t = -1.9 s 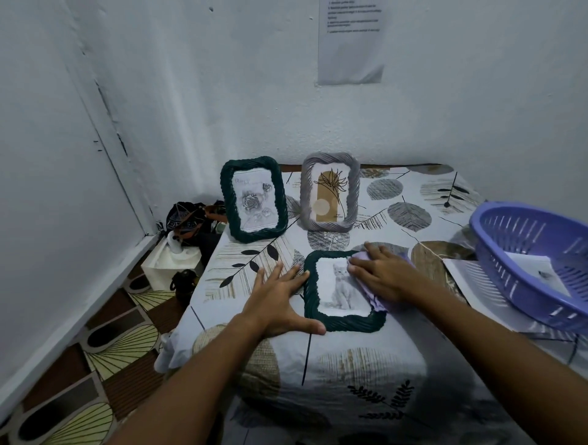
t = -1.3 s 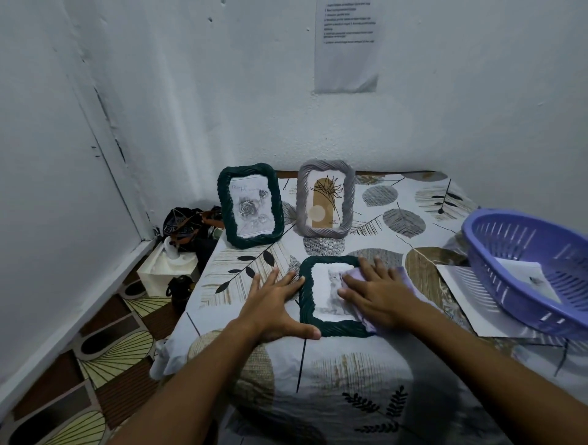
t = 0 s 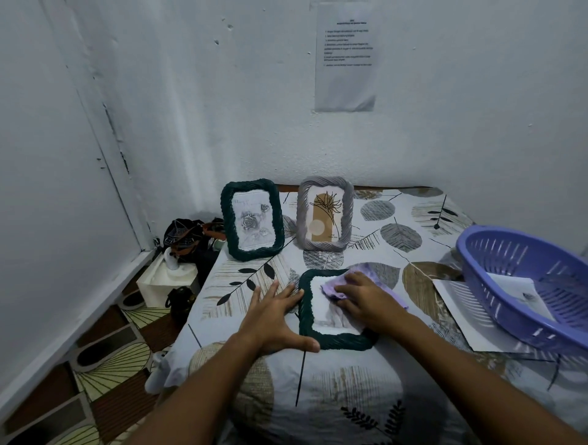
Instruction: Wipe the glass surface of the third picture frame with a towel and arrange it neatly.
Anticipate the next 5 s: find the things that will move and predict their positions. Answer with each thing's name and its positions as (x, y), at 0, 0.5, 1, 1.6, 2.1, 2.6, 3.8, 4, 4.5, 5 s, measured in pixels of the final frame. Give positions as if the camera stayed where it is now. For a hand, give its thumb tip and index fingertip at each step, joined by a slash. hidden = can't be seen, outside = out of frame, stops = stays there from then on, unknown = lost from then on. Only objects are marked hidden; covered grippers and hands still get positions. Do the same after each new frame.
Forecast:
green frame with cat picture: (336, 309) (336, 309) (336, 310) (334, 309) (336, 315) (336, 315) (336, 308) (336, 308) (345, 275) (366, 284)
lilac towel: (362, 286) (360, 287) (357, 309) (363, 309) (349, 288) (282, 284) (230, 306) stops
left hand: (320, 347)/(303, 285) (320, 347)/(303, 285) (320, 347)/(303, 286) (319, 347)/(303, 285) (314, 307)/(295, 269) (260, 278)/(265, 281) (321, 290)/(307, 277) (319, 287)/(308, 282) (303, 257)/(308, 259) (330, 240)/(349, 247)
right hand: (338, 300)/(342, 298) (340, 304)/(333, 289) (352, 290)/(338, 284) (341, 295)/(345, 286) (351, 267)/(361, 266) (297, 282)/(292, 269) (356, 297)/(357, 295) (355, 301)/(353, 295) (373, 277)/(373, 255) (397, 269)/(389, 256)

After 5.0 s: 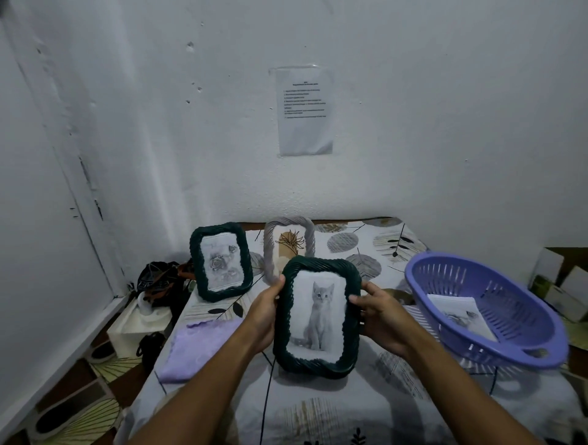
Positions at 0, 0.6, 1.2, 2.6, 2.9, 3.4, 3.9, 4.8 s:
green frame with cat picture: (318, 316) (350, 267) (352, 252) stops
stack of paper prints: (441, 344) (441, 344) (441, 344) (441, 344) (441, 344) (429, 341) (428, 338) (370, 318)
left hand: (287, 277)/(305, 282) (374, 307)/(318, 269) (372, 276)/(320, 259) (372, 282)/(334, 260) (395, 315)/(396, 311) (397, 315)/(412, 317) (402, 312)/(419, 316) (355, 320)/(350, 303)
right hand: (345, 300)/(339, 288) (374, 236)/(368, 244) (370, 225)/(365, 232) (374, 220)/(377, 228) (402, 261)/(403, 260) (427, 324)/(433, 321) (428, 321)/(428, 316) (433, 326)/(432, 321)

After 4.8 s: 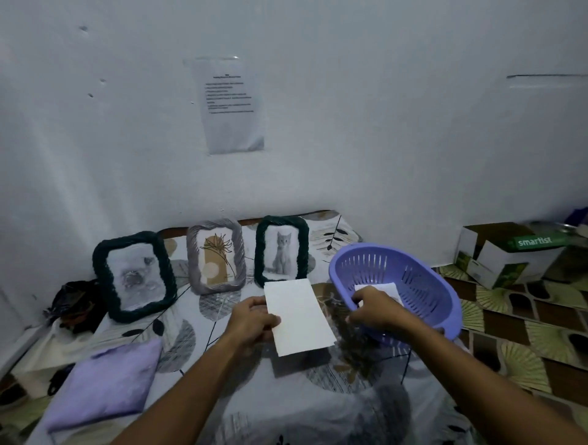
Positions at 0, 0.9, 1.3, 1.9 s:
stack of paper prints: (299, 317) (277, 310) (328, 279) (384, 295)
left hand: (278, 322)/(274, 305) (267, 303)/(272, 293) (312, 277)/(317, 263) (349, 299)/(349, 294)
right hand: (351, 318)/(352, 313) (276, 298)/(267, 298) (346, 279)/(343, 268) (398, 288)/(399, 282)

